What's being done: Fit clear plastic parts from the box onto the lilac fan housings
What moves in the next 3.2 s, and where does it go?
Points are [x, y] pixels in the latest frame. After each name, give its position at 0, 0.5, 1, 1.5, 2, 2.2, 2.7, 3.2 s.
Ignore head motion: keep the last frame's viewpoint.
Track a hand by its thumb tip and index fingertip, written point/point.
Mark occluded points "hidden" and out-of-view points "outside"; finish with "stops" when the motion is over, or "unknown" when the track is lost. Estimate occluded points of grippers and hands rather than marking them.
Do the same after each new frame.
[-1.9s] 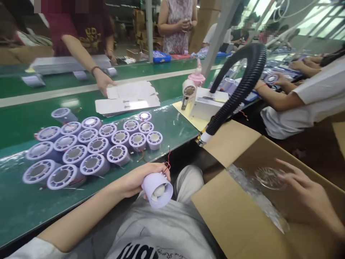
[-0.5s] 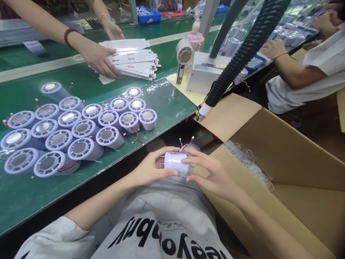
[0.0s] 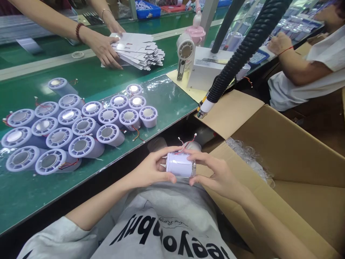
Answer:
lilac fan housing: [178, 165] [197, 128] [197, 143] [194, 162] [192, 166] [191, 168] [189, 171] [189, 168]
clear plastic sleeve: [187, 166] [199, 133] [200, 149] [199, 165] [197, 169] [197, 170] [195, 172] [193, 170]
left hand: [178, 183]/[183, 148] [196, 128]/[194, 120] [189, 158]/[194, 132] [185, 186]/[197, 148] [182, 190]/[197, 150] [181, 192]/[197, 152] [183, 191]/[196, 156] [184, 185]/[191, 150]
right hand: [188, 180]/[187, 160] [195, 140]/[201, 131] [198, 160]/[202, 145] [201, 177]/[201, 156] [208, 164]/[199, 160] [207, 158]/[197, 165] [198, 154]/[188, 179] [193, 184]/[193, 161]

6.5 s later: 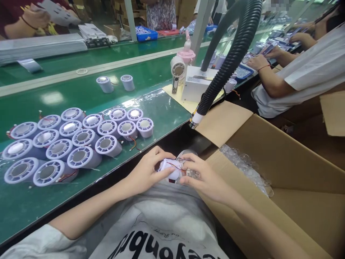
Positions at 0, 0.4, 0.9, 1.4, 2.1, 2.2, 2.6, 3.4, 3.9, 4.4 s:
lilac fan housing: [171, 169] [170, 169] [163, 174] [165, 175] [163, 165] [159, 157] [173, 179] [178, 176] [170, 183] [183, 173]
clear plastic sleeve: [188, 168] [186, 167] [186, 169] [182, 167] [185, 163] [187, 162] [186, 169] [190, 176] [178, 186] [192, 177]
left hand: [173, 168]/[175, 158] [174, 172]/[176, 161] [168, 161]/[167, 168] [175, 177]/[175, 174] [170, 148]/[169, 158] [163, 143]/[168, 156] [181, 172]/[182, 173] [180, 191]/[185, 162] [165, 206]/[174, 166] [178, 189]/[183, 155]
right hand: [177, 180]/[183, 180] [179, 170]/[179, 176] [185, 175]/[182, 165] [183, 174]/[175, 175] [192, 165]/[186, 155] [194, 165]/[188, 152] [185, 174]/[176, 166] [191, 168]/[195, 177] [181, 202]/[176, 179] [192, 192]/[192, 169]

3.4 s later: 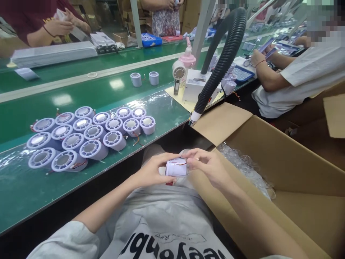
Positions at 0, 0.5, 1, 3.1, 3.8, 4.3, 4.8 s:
lilac fan housing: [176, 168] [167, 173] [180, 165] [195, 187] [184, 161] [183, 162] [178, 158]
clear plastic sleeve: [187, 168] [175, 175] [188, 168] hidden hidden hidden hidden
clear plastic sleeve: hidden hidden hidden hidden hidden [211, 162] [191, 159]
left hand: [177, 181]/[183, 156] [162, 191]/[172, 158] [175, 178]/[181, 149] [204, 183]/[203, 184] [190, 151]/[186, 155] [191, 153]/[190, 158] [182, 173]/[184, 152]
right hand: [187, 160]/[191, 168] [177, 189]/[173, 168] [187, 181]/[188, 160] outside [232, 159]/[232, 161] [215, 168]/[209, 151] [189, 154]/[191, 163]

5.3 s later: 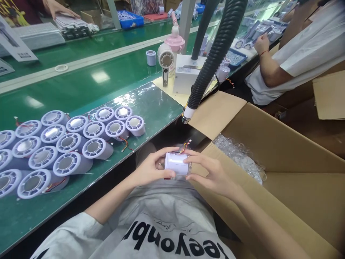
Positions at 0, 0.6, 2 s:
lilac fan housing: [176, 164] [180, 171] [179, 175]
clear plastic sleeve: [186, 165] [188, 171] [188, 176]
left hand: [175, 174]/[179, 149] [177, 191]/[184, 154] [174, 197]/[183, 158]
right hand: [187, 177]/[182, 163] [191, 181]/[186, 160] [192, 170]/[187, 165]

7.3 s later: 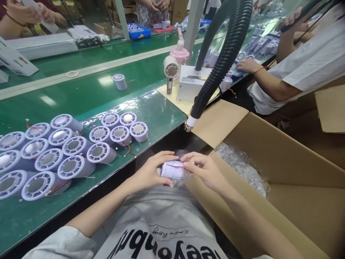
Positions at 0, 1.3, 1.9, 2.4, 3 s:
lilac fan housing: [172, 170] [175, 176] [175, 178] [175, 179] [173, 176]
clear plastic sleeve: [185, 170] [184, 178] [183, 179] [184, 181] [182, 177]
left hand: [176, 189]/[179, 159] [173, 195]/[181, 161] [172, 201]/[181, 162] [170, 202]/[180, 163] [172, 191]/[176, 163]
right hand: [182, 162]/[187, 173] [187, 189]/[184, 169] [188, 178]/[184, 169] [186, 165]/[181, 179] [187, 176]/[182, 164]

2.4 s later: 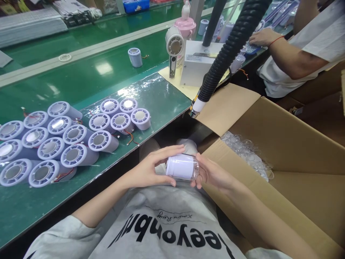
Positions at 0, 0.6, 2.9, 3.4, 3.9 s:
lilac fan housing: [180, 167] [178, 163] [107, 69] stops
lilac fan housing: [100, 123] [100, 123] [60, 94] [160, 159] [174, 162]
left hand: [175, 189]/[185, 150] [177, 178]/[181, 150] [59, 99]/[56, 91] [152, 145]/[168, 148] [181, 166]/[182, 153]
right hand: [192, 152]/[186, 167] [192, 163]/[187, 151] unknown

